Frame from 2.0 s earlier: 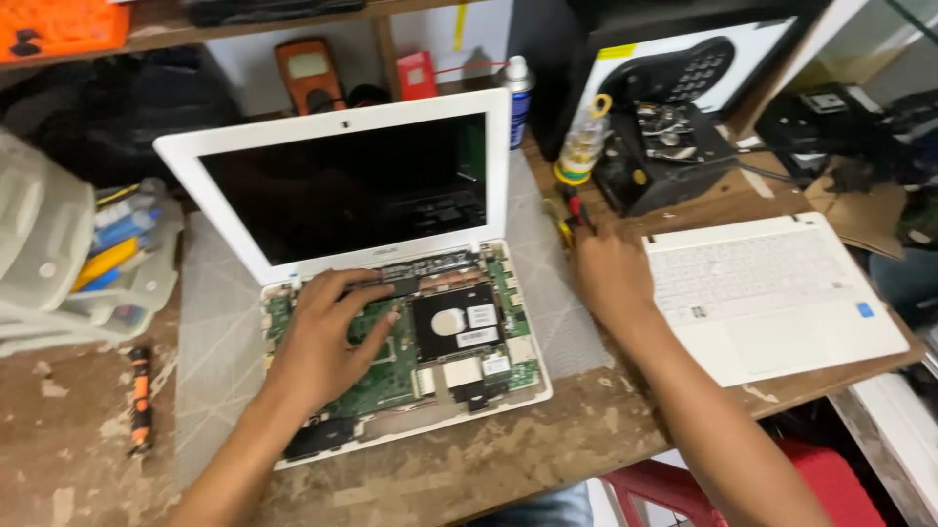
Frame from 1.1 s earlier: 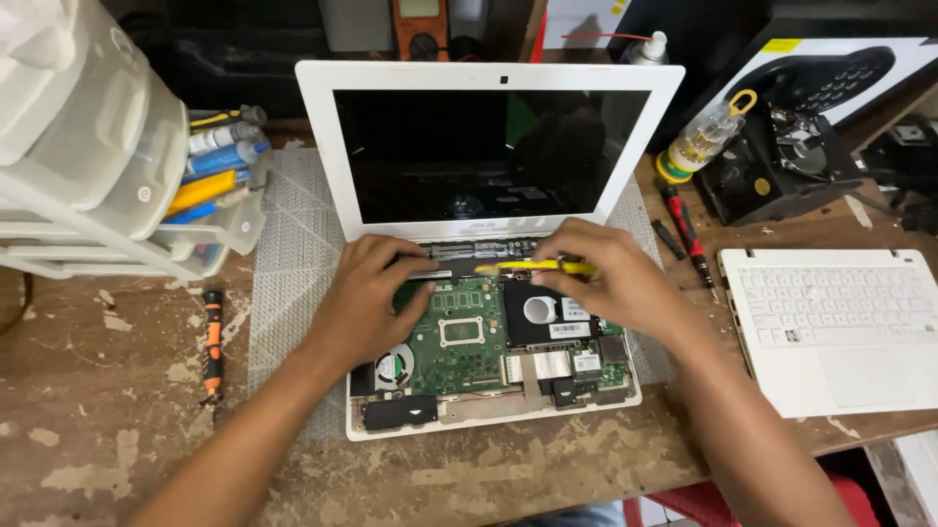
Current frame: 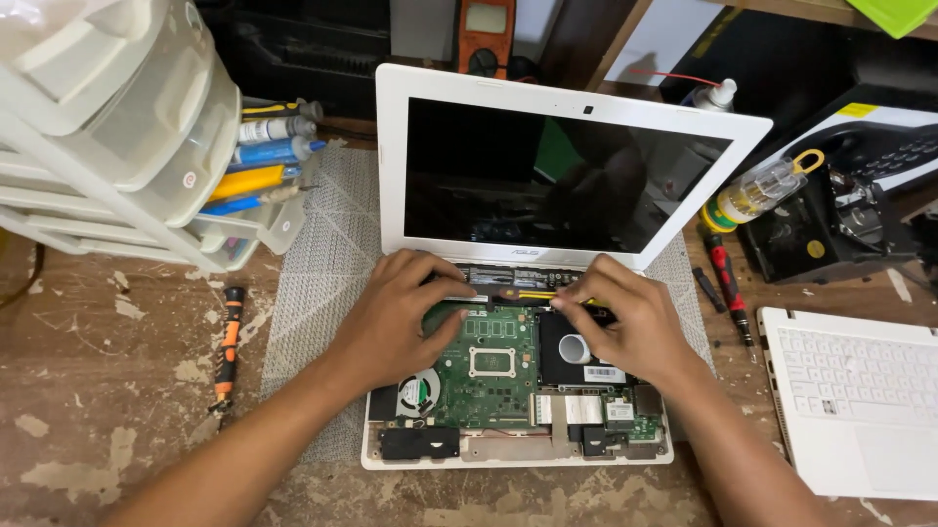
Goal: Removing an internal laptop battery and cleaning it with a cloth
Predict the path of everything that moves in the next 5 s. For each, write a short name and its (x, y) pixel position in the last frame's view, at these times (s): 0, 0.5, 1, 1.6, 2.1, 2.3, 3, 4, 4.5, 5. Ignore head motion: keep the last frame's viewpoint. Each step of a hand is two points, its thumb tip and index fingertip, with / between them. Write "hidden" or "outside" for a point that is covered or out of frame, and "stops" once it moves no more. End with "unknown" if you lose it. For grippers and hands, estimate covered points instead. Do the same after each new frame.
yellow toothbrush: (563, 299) (559, 306) (555, 308) (567, 306) (613, 284) (605, 287) (645, 285) (583, 289) (476, 283) (461, 280)
left hand: (458, 314)/(468, 300) (457, 314)/(469, 303) (456, 315)/(465, 308) (457, 316)/(464, 308) (456, 315)/(461, 310) (457, 313)/(467, 300) (457, 313)/(469, 301) (418, 311)/(450, 246) (409, 302)/(428, 234) (394, 291)/(414, 230)
right hand: (558, 303)/(564, 308) (557, 309)/(563, 308) (556, 313)/(554, 315) (561, 309)/(567, 312) (604, 286)/(612, 281) (600, 291)/(610, 290) (636, 293)/(643, 292) (578, 298)/(586, 298) (482, 289)/(489, 292) (467, 289)/(474, 294)

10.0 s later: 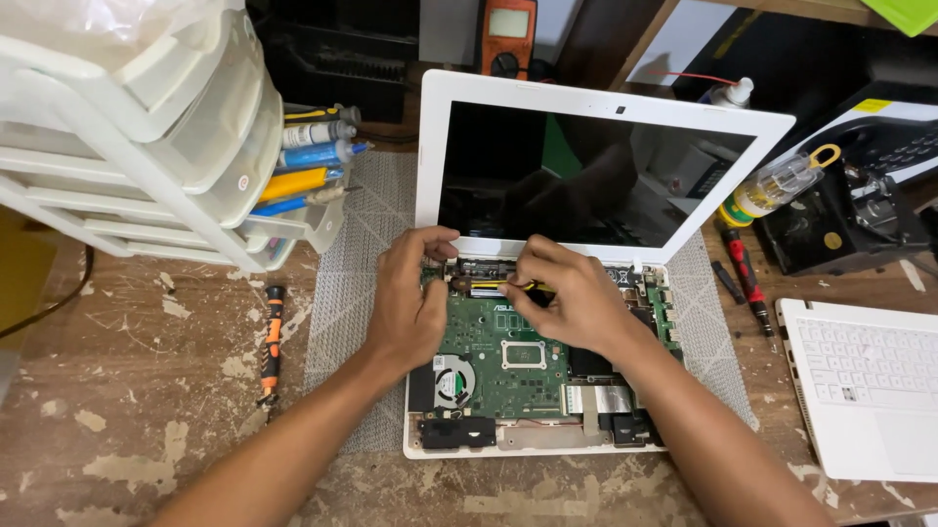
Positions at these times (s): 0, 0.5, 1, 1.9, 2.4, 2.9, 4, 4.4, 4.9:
yellow toothbrush: (507, 285) (509, 291) (500, 284) (510, 275) (489, 271) (496, 281) (491, 268) (488, 272) (504, 282)
right hand: (509, 292)/(523, 293) (513, 299)/(527, 300) (504, 291)/(518, 297) (513, 280)/(524, 282) (499, 277)/(504, 288) (500, 283)/(513, 291) (496, 275)/(507, 283) (497, 278)/(503, 289) (503, 286)/(516, 289)

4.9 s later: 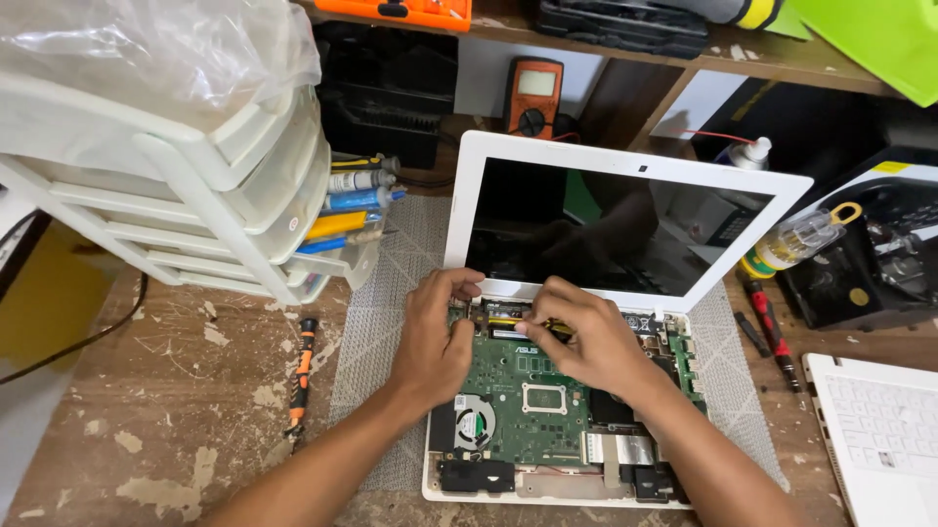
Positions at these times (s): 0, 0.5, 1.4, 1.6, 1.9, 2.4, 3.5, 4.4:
yellow toothbrush: (528, 324) (565, 304) (744, 391) (730, 391) (705, 402) (725, 402) (694, 401) (741, 376)
left hand: (456, 328)/(482, 282) (473, 337)/(501, 299) (644, 377)/(656, 337) (644, 370)/(656, 332) stops
right hand: (527, 327)/(540, 331) (555, 308)/(552, 303) (708, 360)/(708, 370) (686, 357)/(695, 374) (675, 353)/(680, 371) (684, 356)/(695, 373) (667, 351)/(680, 370) (708, 335)/(730, 343)

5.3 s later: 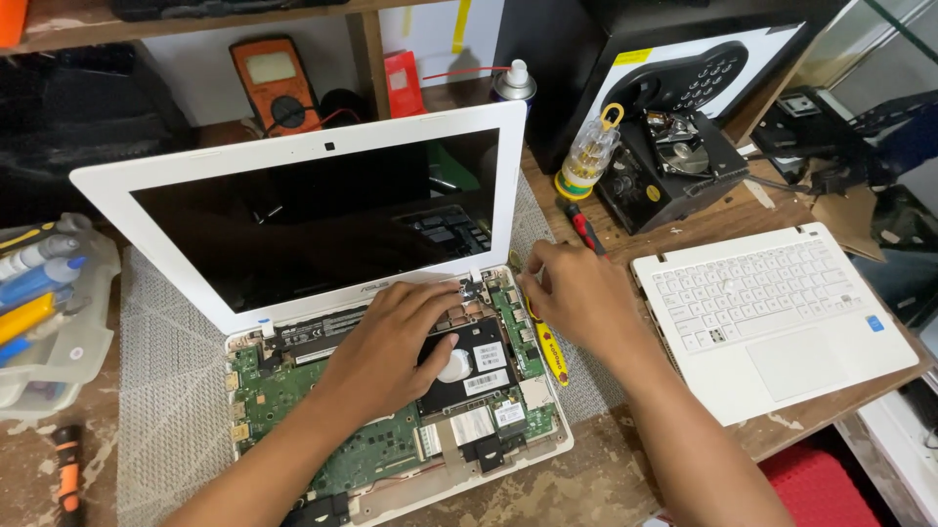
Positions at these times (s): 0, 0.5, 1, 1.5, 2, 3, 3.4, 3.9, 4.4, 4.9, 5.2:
orange and black screwdriver: (69, 483) (69, 483) (69, 483) (79, 483) (243, 417) (410, 303) (417, 296) (392, 315) (377, 318) (337, 335) (320, 342)
left hand: (450, 341)/(463, 303) (445, 342)/(454, 315) (280, 416)/(271, 391) (72, 523)/(58, 518) (225, 464)/(216, 432) (371, 354)/(371, 322) (343, 334)/(355, 306) (328, 338)/(348, 304) (326, 342)/(348, 302) (322, 343)/(349, 300) (320, 348)/(349, 305)
right hand: (531, 285)/(536, 280) (495, 310)/(490, 301) (418, 385)/(420, 380) outside (282, 473)/(275, 457) (416, 294)/(406, 300) (402, 306)/(390, 296) (383, 333)/(382, 270) (375, 340)/(381, 265) (343, 356)/(313, 307) (329, 356)/(288, 308)

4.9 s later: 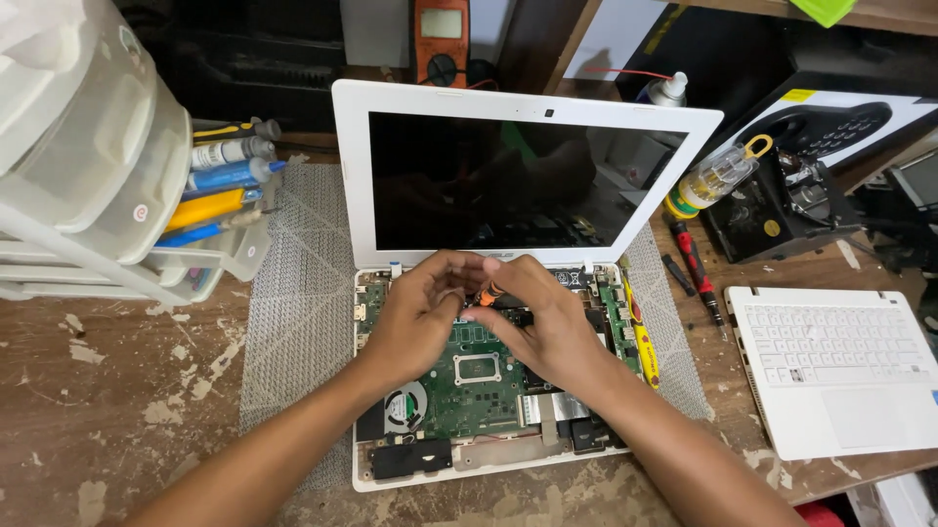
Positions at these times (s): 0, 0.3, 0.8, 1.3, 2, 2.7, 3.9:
orange and black screwdriver: (488, 290) (480, 293) (484, 290) (486, 277) (489, 293) (561, 275) (687, 304)
red and black screwdriver: (695, 268) (695, 268) (695, 268) (695, 268) (695, 268) (695, 268) (697, 248)
left hand: (455, 295)/(489, 260) (449, 300)/(486, 265) (446, 299)/(486, 262) (450, 292)/(478, 254) (518, 277)/(513, 259) (535, 316)/(542, 271) (678, 319)/(683, 308)
right hand: (476, 311)/(485, 258) (471, 308)/(470, 253) (465, 307)/(475, 253) (477, 305)/(483, 244) (488, 307)/(486, 262) (550, 306)/(584, 219) (701, 274)/(703, 263)

